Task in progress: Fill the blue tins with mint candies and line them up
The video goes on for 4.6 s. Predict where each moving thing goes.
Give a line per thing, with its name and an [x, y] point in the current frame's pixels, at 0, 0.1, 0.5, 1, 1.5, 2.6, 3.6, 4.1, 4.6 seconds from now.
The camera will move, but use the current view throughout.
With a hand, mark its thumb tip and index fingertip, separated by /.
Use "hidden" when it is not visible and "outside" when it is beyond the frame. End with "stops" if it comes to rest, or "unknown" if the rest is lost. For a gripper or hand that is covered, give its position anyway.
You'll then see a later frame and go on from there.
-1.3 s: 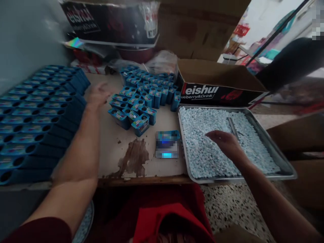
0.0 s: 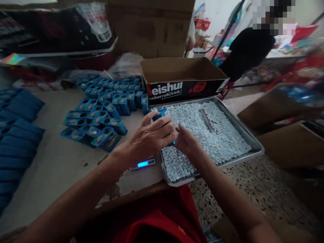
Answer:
blue mint tin: [164, 120] [169, 120] [172, 124] [140, 138] [139, 147] [139, 147] [164, 112] [169, 126] [138, 143]
left hand: [167, 132]/[175, 133] [174, 128]/[178, 130] [172, 121]/[180, 123] [145, 143]/[135, 134] [127, 162]/[121, 150] [122, 158]/[110, 145] [171, 131]/[177, 132] [167, 123]/[170, 120] [140, 151]/[130, 138]
right hand: [176, 121]/[171, 126] [177, 121]/[173, 125] [177, 121]/[171, 123] [176, 125]/[176, 125] [172, 128]/[171, 128] [168, 129]/[168, 127] [171, 120]/[166, 123] [174, 125]/[173, 124] [172, 126]/[173, 127]

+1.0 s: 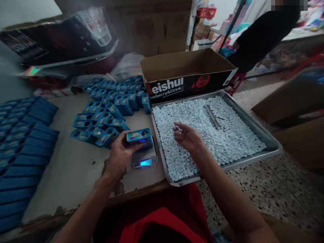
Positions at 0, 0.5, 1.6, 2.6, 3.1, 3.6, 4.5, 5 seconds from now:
blue mint tin: [139, 138] [139, 147] [139, 147] [160, 112] [167, 125] [138, 143] stops
handful of white mint candies: [178, 130] [175, 133] [169, 130] [173, 133] [175, 134] [174, 132] hidden hidden
left hand: [144, 143]/[135, 134] [127, 162]/[121, 150] [123, 158]/[110, 145] [168, 130]/[174, 131] [165, 123]/[168, 119] [140, 151]/[130, 138] [109, 157]/[104, 147] [119, 158]/[113, 148]
right hand: [175, 124]/[176, 124] [171, 127]/[171, 127] [167, 128]/[167, 126] [171, 118]/[166, 122] [174, 124]/[174, 122] [172, 125]/[173, 126] [131, 131]/[136, 134] [130, 133]/[135, 136]

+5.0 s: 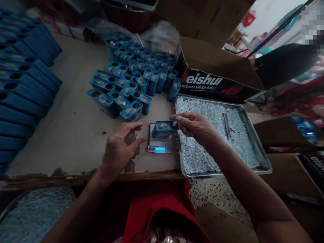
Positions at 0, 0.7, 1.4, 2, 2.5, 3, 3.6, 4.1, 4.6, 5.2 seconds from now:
blue mint tin: [166, 128] [166, 128] [166, 128] [156, 130] [20, 6] [43, 62] hidden hidden hidden hidden
blue mint tin: [131, 112] [131, 112] [131, 112] [131, 112] [131, 112] [133, 116] [163, 130] stops
handful of white mint candies: hidden hidden hidden [173, 98] hidden hidden hidden [195, 135] [203, 129] [201, 128]
left hand: [145, 138]/[142, 125] [148, 138]/[145, 123] [158, 132]/[159, 118] [156, 134]/[158, 124] [25, 5]/outside [50, 58]/[44, 51] [64, 78]/[64, 55] [123, 137]/[127, 123] [157, 140]/[149, 121] [160, 140]/[154, 125]
right hand: [175, 117]/[172, 121] [198, 104]/[196, 111] [192, 121]/[189, 121] [171, 86]/[174, 100] [151, 88]/[155, 107] [143, 116]/[141, 116] [179, 128]/[179, 130] [194, 130]/[193, 129] [201, 122]/[199, 124] [201, 123]/[197, 123]

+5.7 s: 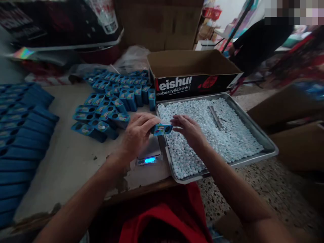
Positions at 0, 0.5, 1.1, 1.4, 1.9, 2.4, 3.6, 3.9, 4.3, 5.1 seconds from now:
blue mint tin: [161, 129] [159, 119] [170, 126] [149, 127] [144, 141] stops
left hand: [152, 128]/[161, 124] [159, 125]/[154, 116] [159, 124]/[169, 121] [152, 132]/[145, 125] [144, 148]/[135, 133] [125, 155]/[121, 147] [127, 152]/[124, 144] [123, 152]/[121, 145] [125, 151]/[123, 144] [122, 148]/[121, 142]
right hand: [178, 116]/[173, 118] [177, 119]/[175, 122] [176, 113]/[172, 123] [171, 124]/[171, 125] [149, 130]/[147, 130] [167, 113]/[169, 114] [149, 137]/[144, 136] [146, 135]/[139, 137] [143, 123]/[137, 121] [144, 129]/[138, 130]

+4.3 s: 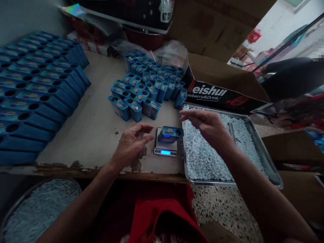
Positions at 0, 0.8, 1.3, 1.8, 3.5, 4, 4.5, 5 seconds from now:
blue mint tin: [171, 134] [171, 134] [173, 134] [125, 133] hidden hidden hidden hidden
blue mint tin: [151, 108] [151, 108] [151, 108] [148, 109] [171, 132] [171, 132] [171, 131] [196, 129]
left hand: [156, 136]/[153, 129] [153, 132]/[151, 126] [171, 139]/[173, 130] [128, 134]/[130, 128] unknown
right hand: [185, 116]/[177, 112] [179, 122]/[173, 121] [175, 103]/[175, 107] [148, 105]/[148, 106] [216, 132]/[212, 131] [199, 148]/[198, 144] [203, 145]/[204, 141] [208, 130]/[205, 128]

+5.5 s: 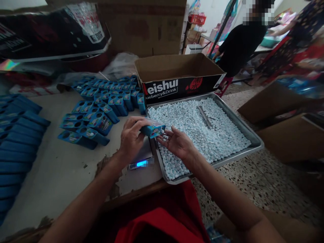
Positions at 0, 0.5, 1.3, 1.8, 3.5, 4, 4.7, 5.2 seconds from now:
blue mint tin: [153, 130] [137, 139] [138, 145] [138, 145] hidden hidden [32, 117] [32, 117]
blue mint tin: [95, 136] [95, 136] [95, 136] [95, 136] [95, 148] [136, 145] stops
left hand: [145, 129]/[150, 126] [137, 145]/[131, 138] [98, 167]/[91, 157] [97, 164]/[96, 160] unknown
right hand: [171, 128]/[164, 128] [173, 120]/[168, 121] [155, 136]/[155, 139] [141, 139]/[140, 141] [101, 146]/[100, 145] [140, 146]/[143, 148] [178, 147]/[173, 141] [180, 134]/[181, 133]

